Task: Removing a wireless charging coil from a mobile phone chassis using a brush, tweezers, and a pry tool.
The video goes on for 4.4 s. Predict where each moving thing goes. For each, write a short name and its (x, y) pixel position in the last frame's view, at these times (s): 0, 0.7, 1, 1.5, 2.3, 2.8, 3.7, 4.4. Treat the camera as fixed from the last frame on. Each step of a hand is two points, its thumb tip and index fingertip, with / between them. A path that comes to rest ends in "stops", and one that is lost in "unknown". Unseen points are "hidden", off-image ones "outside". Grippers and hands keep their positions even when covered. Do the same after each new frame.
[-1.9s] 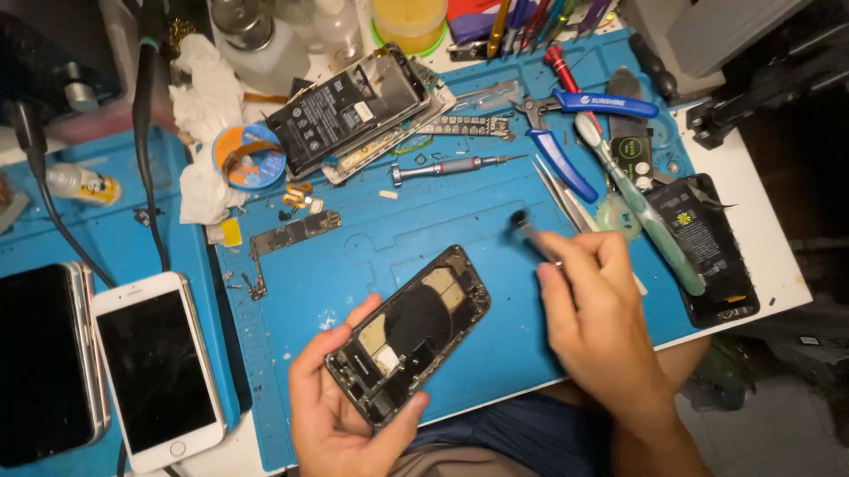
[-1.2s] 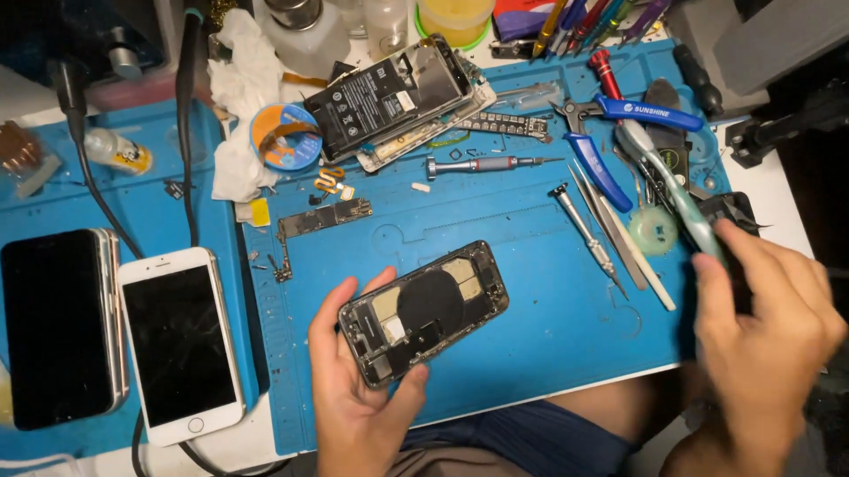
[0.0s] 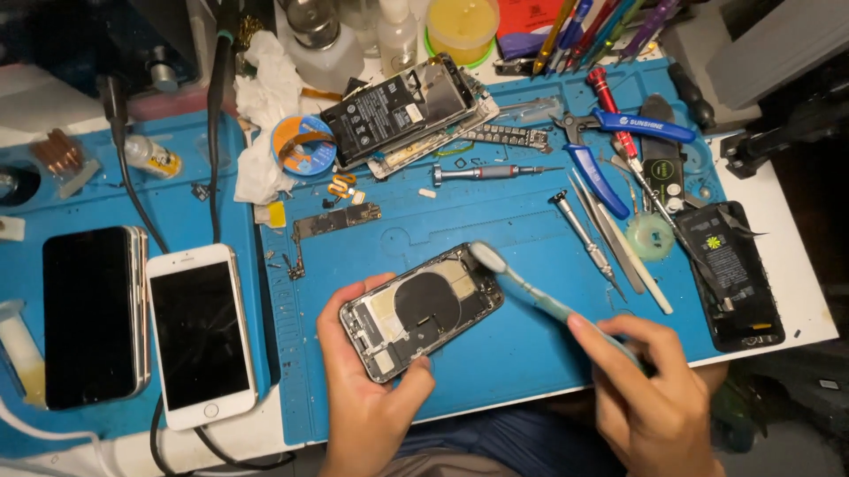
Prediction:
open phone chassis with charging coil: (422, 311) (427, 309) (428, 307) (431, 314) (450, 310) (451, 308) (450, 308) (470, 311)
green and white toothbrush: (557, 310) (577, 275) (547, 305) (565, 322) (570, 288) (572, 309) (553, 295) (630, 303)
left hand: (420, 362)/(368, 286) (427, 359)/(373, 286) (432, 360)/(370, 287) (444, 370)/(387, 300) (462, 360)/(407, 281) (461, 357)/(405, 277) (461, 357)/(406, 277) (468, 360)/(421, 300)
right hand: (608, 351)/(579, 323) (640, 349)/(592, 297) (616, 368)/(561, 311) (633, 397)/(587, 320) (614, 351)/(579, 304) (620, 385)/(595, 311) (604, 357)/(566, 297) (701, 376)/(678, 324)

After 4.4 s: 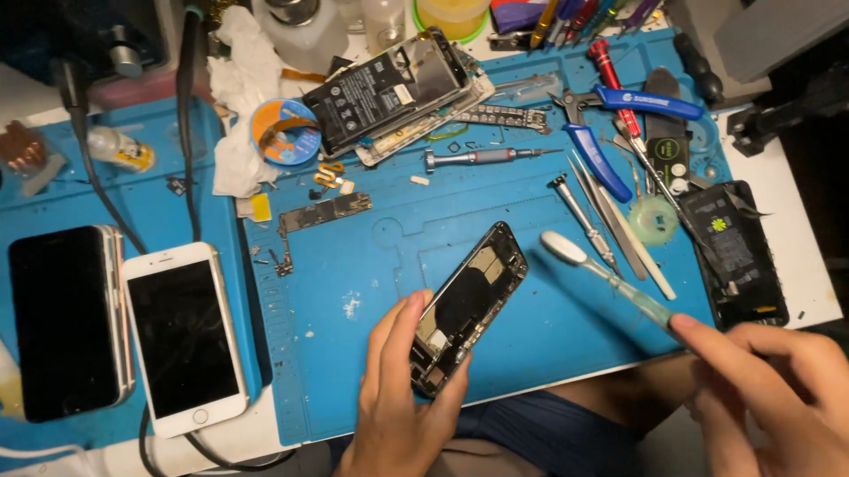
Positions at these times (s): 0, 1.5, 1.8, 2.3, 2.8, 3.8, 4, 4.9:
open phone chassis with charging coil: (467, 307) (471, 302) (471, 303) (466, 299) (465, 295) (448, 300) (460, 302) (512, 311)
green and white toothbrush: (634, 295) (601, 332) (590, 347) (575, 360) (564, 364) (625, 192) (638, 201) (638, 201)
left hand: (466, 357)/(416, 297) (459, 351)/(429, 299) (458, 351)/(432, 305) (460, 351)/(424, 294) (462, 351)/(418, 285) (456, 349)/(396, 278) (465, 352)/(407, 291) (497, 373)/(504, 359)
right hand: (708, 370)/(685, 317) (655, 358)/(628, 341) (635, 383)/(610, 359) (620, 392)/(593, 365) (618, 401)/(580, 368) (618, 246)/(628, 231) (525, 281)/(532, 256) (532, 267)/(535, 249)

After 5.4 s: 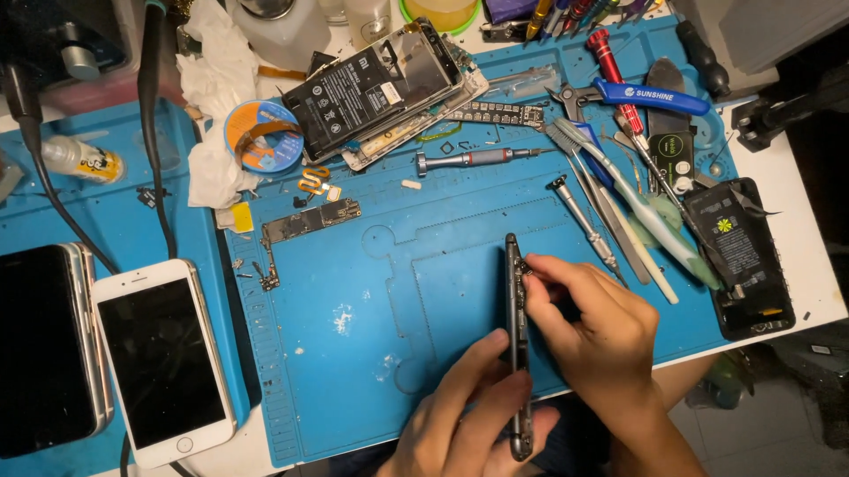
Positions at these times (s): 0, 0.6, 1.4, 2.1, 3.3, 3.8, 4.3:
open phone chassis with charging coil: (517, 344) (527, 343) (521, 351) (522, 362) (492, 351) (483, 367) (472, 363)
left hand: (543, 399)/(521, 381) (569, 408)/(538, 381) (566, 409)/(528, 370) (537, 403)/(546, 400) (536, 439)/(474, 391) (468, 360)/(455, 294) (458, 358)/(453, 301)
right hand: (531, 277)/(532, 262) (533, 276)/(546, 267) (531, 279)/(546, 272) (526, 279)/(522, 268) (535, 282)/(532, 259) (539, 317)/(545, 294) (515, 329)/(513, 277)

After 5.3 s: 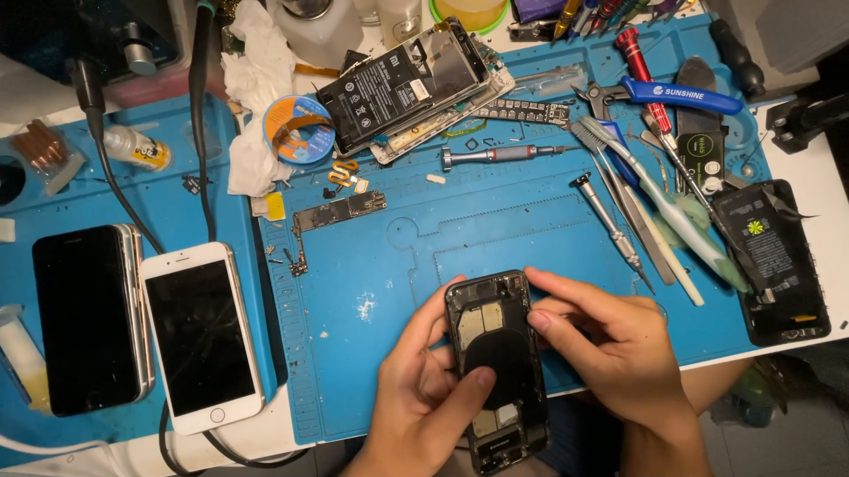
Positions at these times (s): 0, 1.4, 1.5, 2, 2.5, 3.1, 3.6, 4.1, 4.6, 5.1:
open phone chassis with charging coil: (497, 370) (504, 375) (499, 376) (503, 386) (500, 391) (495, 381) (496, 377) (496, 374) (492, 375) (501, 391)
metal tweezers: (641, 228) (641, 228) (651, 208) (638, 218) (664, 301) (695, 358) (680, 363) (652, 360) (643, 309) (624, 278)
left hand: (488, 368)/(461, 281) (506, 333)/(489, 299) (503, 333)/(486, 300) (511, 344)/(501, 313) (507, 348)/(494, 306) (502, 338)/(486, 295) (501, 333)/(486, 292) (499, 333)/(483, 290) (494, 328)/(479, 291) (496, 340)/(494, 293)
right hand: (539, 318)/(534, 273) (626, 242)/(627, 224) (658, 237)/(654, 219) (637, 229)/(642, 205) (647, 328)/(658, 262) (636, 355)/(610, 318) (641, 355)/(664, 345) (591, 350)/(618, 338) (605, 309)/(627, 294) (613, 279)/(622, 259)

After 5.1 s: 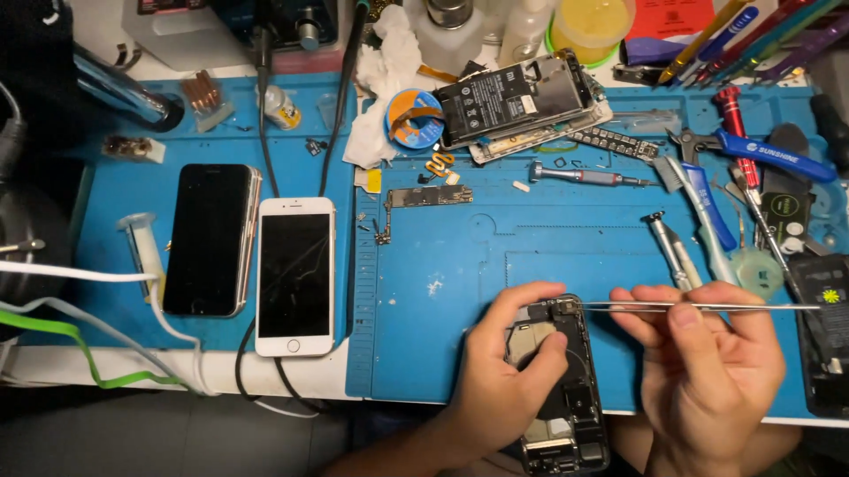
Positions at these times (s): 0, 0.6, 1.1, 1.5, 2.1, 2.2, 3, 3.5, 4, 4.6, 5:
metal tweezers: (696, 307) (703, 324) (731, 321) (649, 280) (617, 241) stops
small black camera module: hidden hidden hidden hidden hidden hidden (580, 311) (581, 310) (584, 314) (588, 312) (581, 288)
left hand: (561, 337)/(568, 294) (589, 317)/(591, 299) (578, 319)/(582, 296) (577, 317)/(580, 284) (579, 325)/(578, 291) (586, 334)/(584, 298) (565, 310)/(593, 320) (566, 311)/(594, 322) (567, 311)/(591, 317) (567, 318)/(573, 320) (572, 317)/(582, 315)
right hand: (682, 309)/(694, 293) (696, 321)/(710, 314) (732, 325)/(741, 297) (638, 285)/(662, 261) (587, 323)/(575, 305) (589, 322)/(573, 300) (581, 318)/(595, 310) (581, 320)/(592, 308) (583, 331)/(589, 299) (590, 331)/(593, 302) (596, 304)/(595, 284)

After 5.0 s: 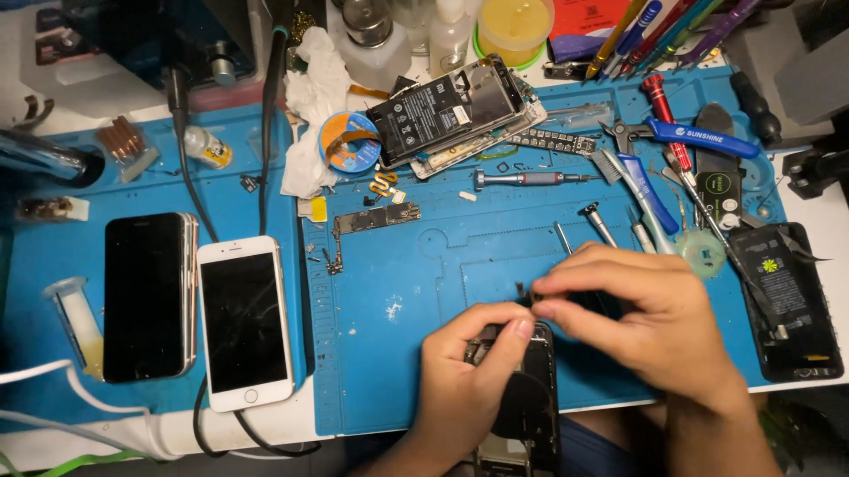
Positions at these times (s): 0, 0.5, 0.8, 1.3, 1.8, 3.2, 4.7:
open phone chassis with charging coil: (517, 400) (515, 409) (515, 398) (509, 385) (522, 356) (526, 332) (459, 284)
green and white toothbrush: (659, 236) (659, 236) (659, 236) (659, 236) (659, 236) (657, 242) (555, 219)
small black camera module: (528, 294) (371, 242) (346, 247) stops
left hand: (524, 324)/(534, 319) (551, 367)/(553, 344) (547, 370)/(546, 343) (505, 338)/(512, 302) (505, 320)/(474, 266) (508, 322)/(467, 253) (470, 263)/(470, 223)
right hand: (542, 310)/(538, 290) (381, 243)/(367, 239) (368, 234)/(324, 232) (511, 272)/(484, 250) (566, 360)/(558, 317) (664, 287)/(688, 266) (540, 228)/(515, 212)

